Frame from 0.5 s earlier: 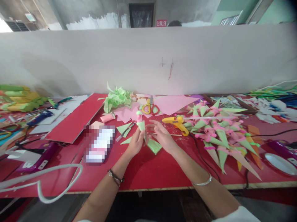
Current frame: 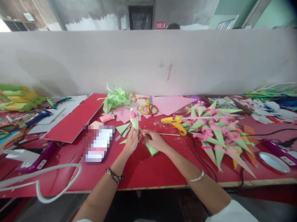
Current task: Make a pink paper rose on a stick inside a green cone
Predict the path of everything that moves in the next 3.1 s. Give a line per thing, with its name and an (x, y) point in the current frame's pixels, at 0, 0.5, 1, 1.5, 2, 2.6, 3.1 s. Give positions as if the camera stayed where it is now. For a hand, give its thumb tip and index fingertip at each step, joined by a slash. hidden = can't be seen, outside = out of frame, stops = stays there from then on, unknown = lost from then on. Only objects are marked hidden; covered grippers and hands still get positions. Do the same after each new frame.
pink paper rose in green cone: (135, 121) (137, 123) (142, 125) (143, 126) (136, 123) (130, 122) (135, 121)
left hand: (139, 129)/(139, 132) (143, 128)/(140, 131) (147, 132)/(144, 134) (147, 131)/(144, 136) (138, 127)/(137, 134) (133, 127)/(132, 133) (141, 127)/(138, 136)
right hand: (146, 138)/(140, 133) (148, 131)/(144, 130) (148, 132)/(144, 131) (148, 132)/(146, 133) (153, 128)/(150, 127) (153, 128)/(150, 124) (151, 129)/(152, 128)

